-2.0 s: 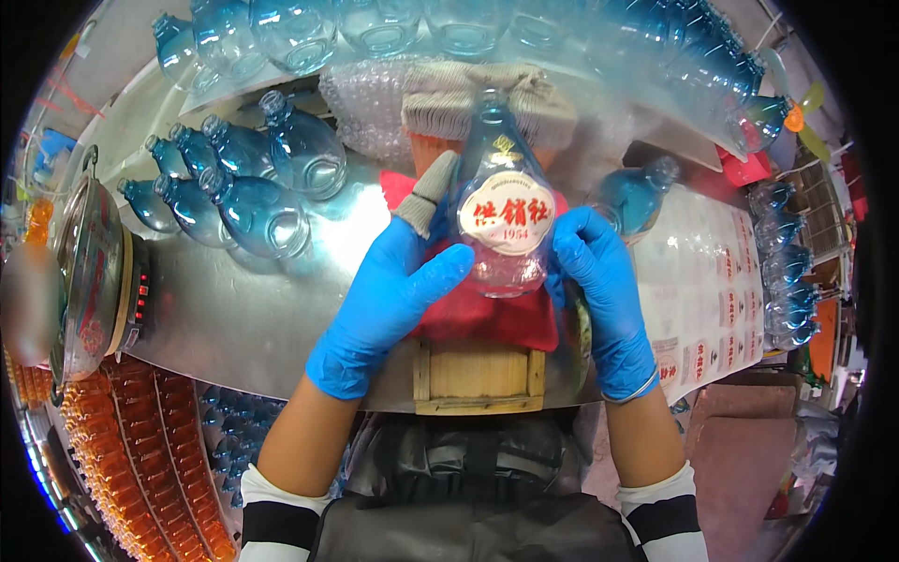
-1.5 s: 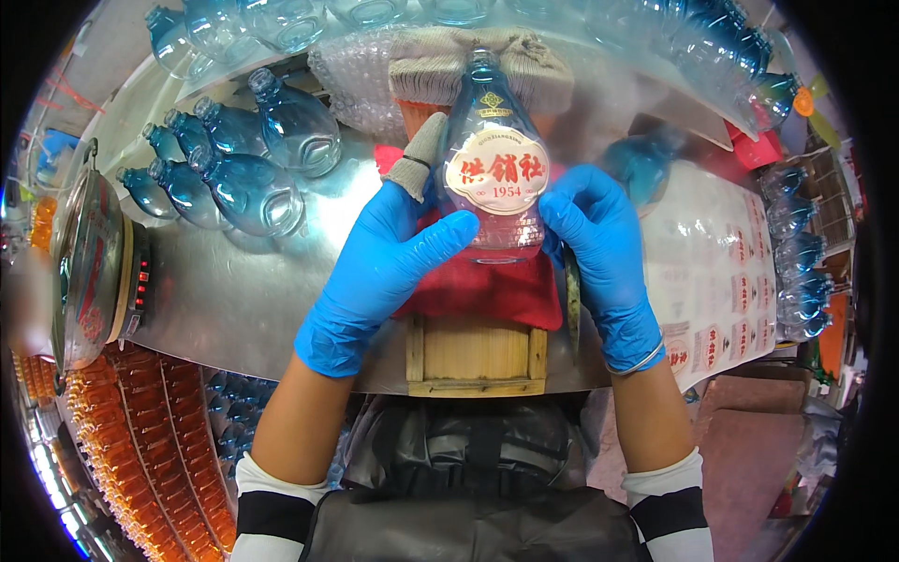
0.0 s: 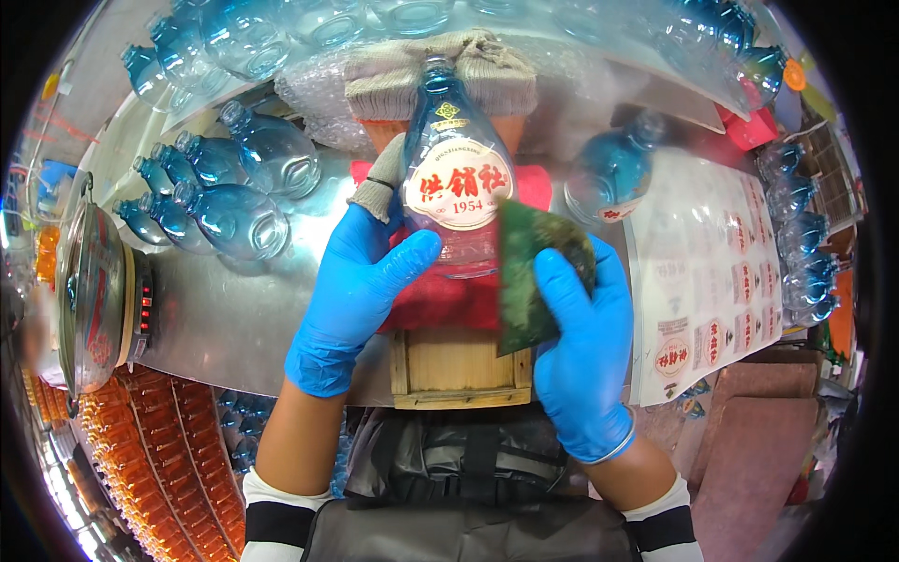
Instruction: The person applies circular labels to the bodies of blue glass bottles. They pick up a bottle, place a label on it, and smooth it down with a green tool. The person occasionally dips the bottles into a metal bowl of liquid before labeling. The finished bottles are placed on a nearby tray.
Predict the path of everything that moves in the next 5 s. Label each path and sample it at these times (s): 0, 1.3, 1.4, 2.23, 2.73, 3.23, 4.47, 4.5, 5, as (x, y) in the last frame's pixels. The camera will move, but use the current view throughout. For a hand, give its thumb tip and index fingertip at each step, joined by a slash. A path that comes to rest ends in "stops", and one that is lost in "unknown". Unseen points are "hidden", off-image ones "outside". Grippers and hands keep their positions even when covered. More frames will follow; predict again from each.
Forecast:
flat green scraper: (538, 273) (485, 291) (476, 318) (556, 286) (480, 341) (470, 306) (512, 268) (532, 220) (492, 48)
left hand: (435, 239)/(402, 147) (383, 240)/(398, 144) (429, 303)/(396, 151) (445, 257)/(399, 165) (421, 212)/(420, 153) (463, 146)/(467, 154) (436, 171)/(441, 147) (448, 203)/(430, 154) (481, 285)/(405, 151)
right hand: (552, 249)/(552, 234) (503, 333)/(452, 327) (517, 348)/(465, 333) (532, 289)/(543, 263) (498, 362)/(454, 372) (514, 316)/(469, 323) (509, 268)/(487, 226) (504, 252)/(496, 193) (500, 46)/(503, 14)

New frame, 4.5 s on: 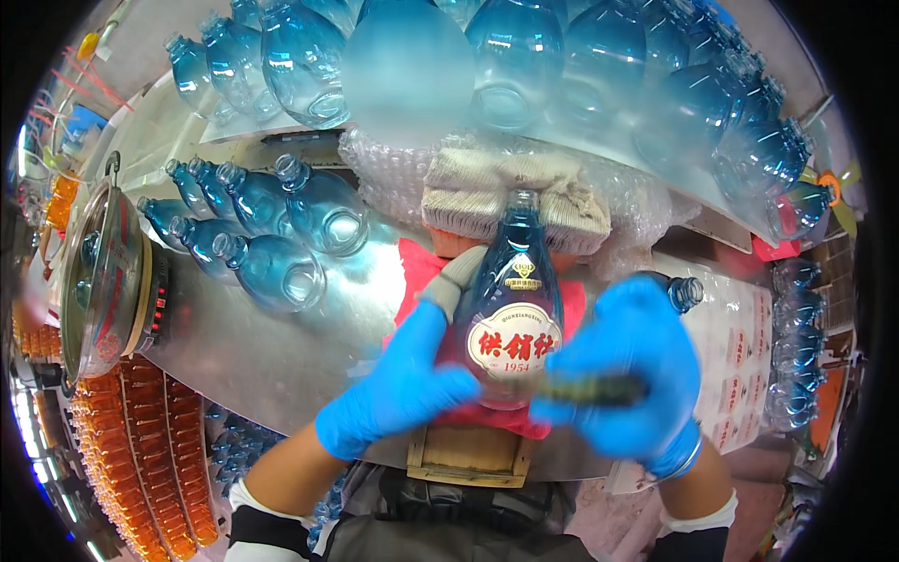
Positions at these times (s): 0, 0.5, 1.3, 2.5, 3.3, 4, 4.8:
flat green scraper: (576, 389) (592, 211) (572, 432) (584, 416) (569, 404) (569, 407) (586, 408)
left hand: (508, 348)/(489, 259) (511, 403)/(468, 256) (485, 362)/(465, 250) (470, 373)/(465, 258) (489, 328)/(479, 257) (484, 341)/(475, 264) (478, 353)/(481, 268)
right hand: (544, 402)/(556, 367) (602, 215)/(615, 174) (548, 344)/(569, 354) (548, 347)/(563, 330) (524, 328)/(561, 319) (524, 335)/(558, 321) (528, 357)/(556, 321)

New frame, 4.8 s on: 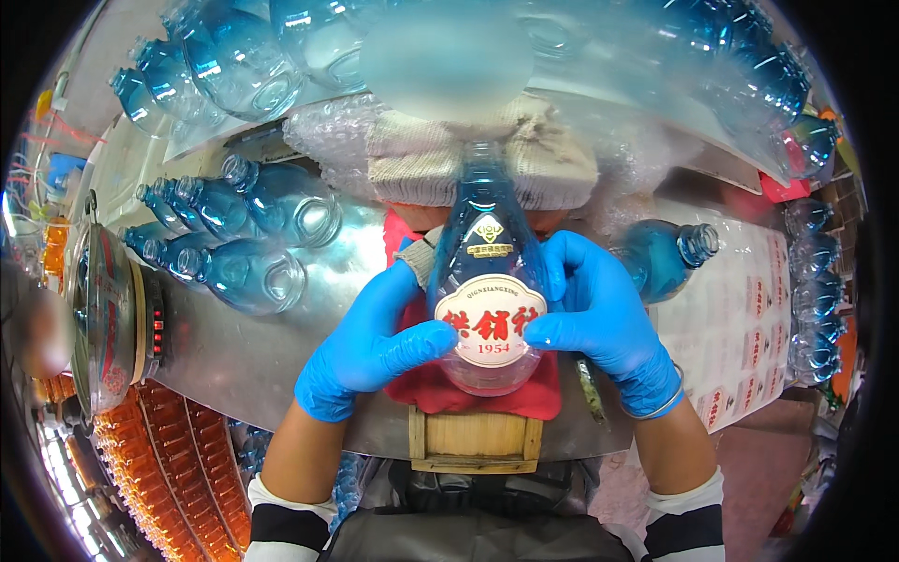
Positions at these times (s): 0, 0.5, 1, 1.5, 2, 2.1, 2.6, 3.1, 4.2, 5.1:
blue glass bottle with round label: (487, 281) (488, 276) (500, 277) (499, 284) (502, 279) (508, 283) (492, 290) (498, 288) (499, 290) (493, 283)
flat green scraper: (590, 386) (610, 376) (597, 307) (591, 291) (594, 300) (605, 298) (519, 209) (645, 292) (523, 416) (582, 400)
left hand: (455, 337)/(457, 239) (429, 311)/(461, 230) (448, 272)/(467, 228) (439, 263)/(478, 223) (467, 265)/(474, 231) (471, 270)/(478, 255) (476, 304)/(469, 227) (536, 405)/(470, 245) (500, 385)/(476, 287) (508, 416)/(441, 277)
right hand: (517, 334)/(548, 288) (545, 293)/(554, 286) (636, 277)/(594, 267) (582, 280)/(608, 268) (587, 289)/(610, 266) (596, 282)/(615, 260) (502, 223)/(514, 169) (659, 279)/(678, 251) (532, 444)/(519, 440) (544, 304)/(554, 299)

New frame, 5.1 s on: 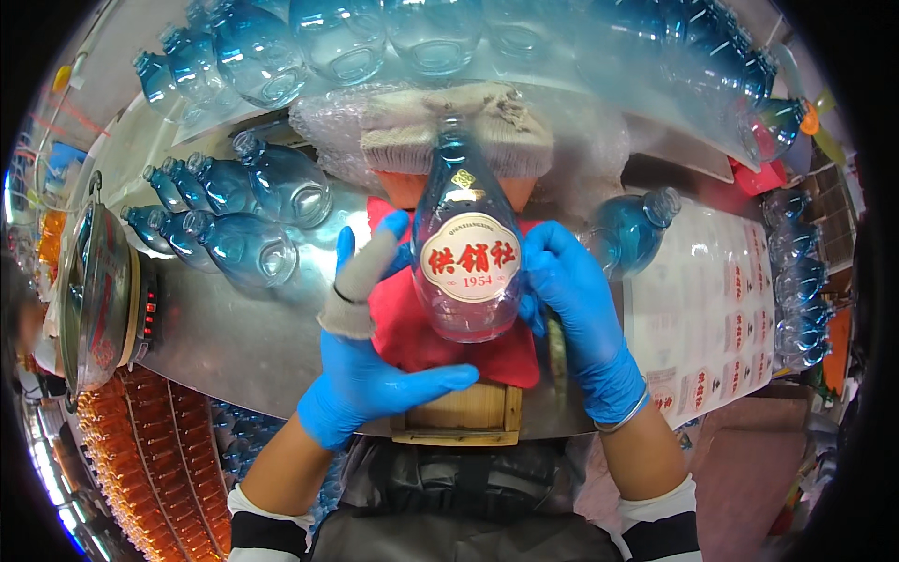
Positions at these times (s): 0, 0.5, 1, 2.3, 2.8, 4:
flat green scraper: (558, 357) (581, 350) (539, 372) (558, 344) (524, 353) (589, 268)
left hand: (483, 362)/(419, 228) (425, 290)/(406, 190) (466, 304)/(418, 166) (426, 245)/(414, 174) (488, 349)/(422, 243) (524, 335)/(396, 233)
right hand: (514, 261)/(525, 262) (521, 259)/(530, 262) (482, 284)/(487, 210) (512, 247)/(498, 199) (503, 247)/(496, 191) (603, 224)/(572, 233)

